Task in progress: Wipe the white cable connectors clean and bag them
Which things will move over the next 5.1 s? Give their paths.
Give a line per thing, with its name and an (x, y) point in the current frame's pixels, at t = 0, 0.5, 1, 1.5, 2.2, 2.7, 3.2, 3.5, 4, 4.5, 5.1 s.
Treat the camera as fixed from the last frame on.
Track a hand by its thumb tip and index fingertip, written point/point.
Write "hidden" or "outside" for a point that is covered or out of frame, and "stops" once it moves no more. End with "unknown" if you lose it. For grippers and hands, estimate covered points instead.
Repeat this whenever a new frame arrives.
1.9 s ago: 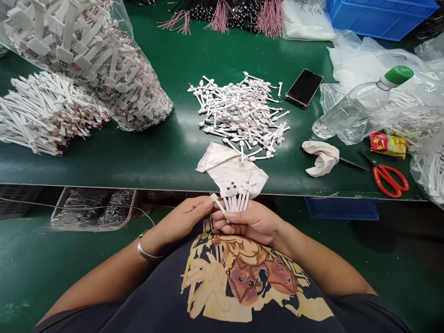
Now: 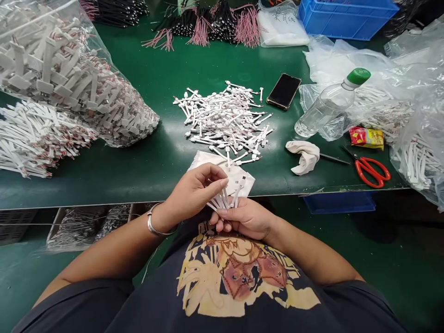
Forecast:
bunch of white cable connectors: (225, 198) (226, 196) (223, 208) (220, 203) (194, 191) outside hidden hidden hidden hidden hidden
crumpled white wiping cloth: (304, 156) (304, 156) (304, 156) (304, 156) (304, 156) (304, 156) (304, 156) (302, 153) (313, 156) (285, 185) (289, 203)
left hand: (229, 182)/(226, 181) (227, 160)/(224, 160) (240, 180)/(249, 168) (226, 184)/(228, 185) (173, 198)/(184, 187) outside unknown
right hand: (217, 211)/(213, 221) (221, 209)/(218, 218) (218, 219)/(215, 230) (215, 216)/(215, 225) (183, 207)/(183, 202) (227, 205)/(215, 203) (296, 173)/(289, 172) (308, 146)/(306, 140) (329, 136)/(324, 142) (346, 145)/(329, 153) (316, 208)/(307, 216)

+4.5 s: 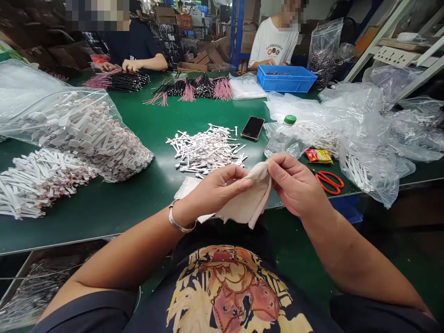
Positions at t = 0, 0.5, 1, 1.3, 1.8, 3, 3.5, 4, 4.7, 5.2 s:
crumpled white wiping cloth: (248, 196) (255, 209) (284, 141) (293, 121) hidden (223, 185) (221, 187) (221, 189) (224, 189) (235, 194)
left hand: (254, 183)/(250, 183) (250, 194)/(239, 201) (210, 193)/(210, 193) (187, 199)/(188, 197) (197, 205)/(200, 200) (198, 211)/(203, 203) (197, 211)/(203, 203) (197, 212)/(203, 204) (197, 212)/(202, 206) (199, 200)/(199, 203)
right hand: (269, 164)/(267, 170) (268, 210)/(266, 218) unknown

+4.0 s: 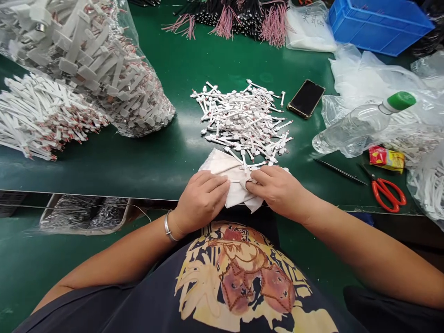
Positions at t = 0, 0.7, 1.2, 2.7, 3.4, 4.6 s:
crumpled white wiping cloth: (262, 176) (266, 176) (276, 185) (267, 184) (268, 180) (268, 179)
left hand: (225, 193)/(234, 186) (226, 193)/(232, 189) (230, 180)/(228, 183) unknown
right hand: (252, 186)/(248, 187) (256, 186)/(252, 188) (267, 195)/(258, 194) (278, 180)/(276, 173) (284, 173)/(280, 171) (283, 172)/(279, 172)

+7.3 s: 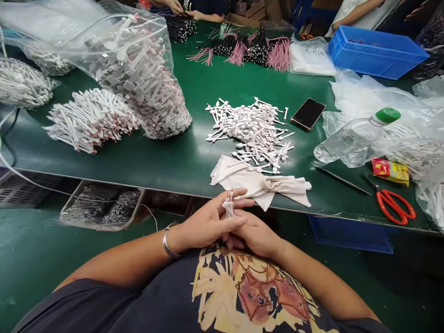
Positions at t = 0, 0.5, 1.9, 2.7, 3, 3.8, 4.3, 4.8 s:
bunch of white cable connectors: (229, 205) (223, 208) (221, 206) (224, 205) (225, 205) (228, 204) (228, 203) (216, 196)
left hand: (245, 219)/(247, 193) (231, 207)/(229, 217) (226, 191)/(232, 191) (221, 190)/(230, 188) (224, 193)/(232, 189) (224, 190)/(232, 188) (224, 189)/(235, 188) (233, 196)/(243, 186)
right hand: (227, 217)/(224, 235) (224, 212)/(219, 223) (230, 224)/(224, 219) (240, 215)/(236, 221) (239, 213)/(240, 223) (235, 214)/(239, 222) (229, 215)/(234, 224) (249, 216)/(217, 228)

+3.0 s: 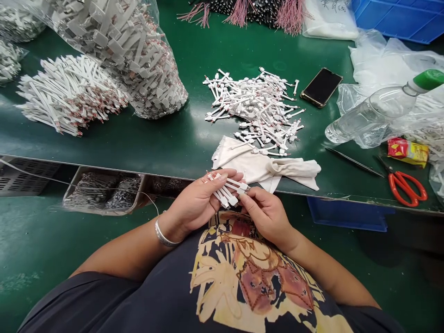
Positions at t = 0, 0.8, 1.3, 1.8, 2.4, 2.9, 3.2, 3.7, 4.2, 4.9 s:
bunch of white cable connectors: (228, 190) (231, 188) (231, 188) (218, 179) (229, 181) (237, 182) (235, 187) (236, 184) (189, 111) outside
left hand: (226, 177)/(235, 172) (226, 173)/(236, 171) (227, 173)/(239, 171) (238, 179)/(249, 168) (248, 231)/(269, 177) (235, 193)/(227, 155) (241, 187)/(243, 185) (231, 184)/(233, 163) (225, 211)/(247, 195) outside
right hand: (243, 198)/(244, 208) (240, 199)/(243, 207) (233, 199)/(237, 209) (257, 201)/(220, 213) (231, 188)/(221, 185) (228, 197)/(217, 201) (225, 204)/(215, 211) (225, 201)/(221, 212) (218, 209)/(227, 226) (231, 196)/(215, 190)

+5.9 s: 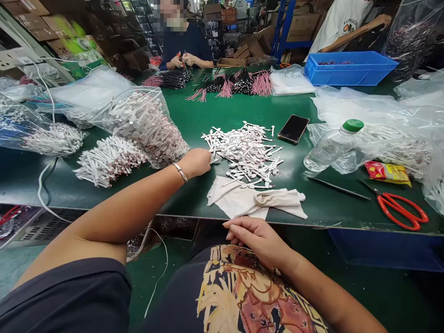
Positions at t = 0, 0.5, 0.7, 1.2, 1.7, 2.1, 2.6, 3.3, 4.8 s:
small bunch of white cable connectors: hidden (232, 188) (232, 191) (229, 198) (234, 222) (237, 217) (236, 217) (226, 239) (235, 221)
left hand: (208, 167)/(208, 169) (228, 200)/(231, 200) (230, 203)/(231, 206) (235, 193)/(234, 195) (240, 217)/(242, 221) (235, 225)/(236, 227) (242, 234)/(240, 233) (228, 228)/(234, 218) (231, 241)/(235, 242)
right hand: (231, 227)/(222, 228) (237, 185)/(235, 178) (236, 183)/(235, 186) (240, 201)/(228, 195) (233, 207)/(234, 210) (237, 204)/(242, 209) (236, 207)/(240, 210) (234, 269)/(216, 255) (236, 206)/(242, 211)

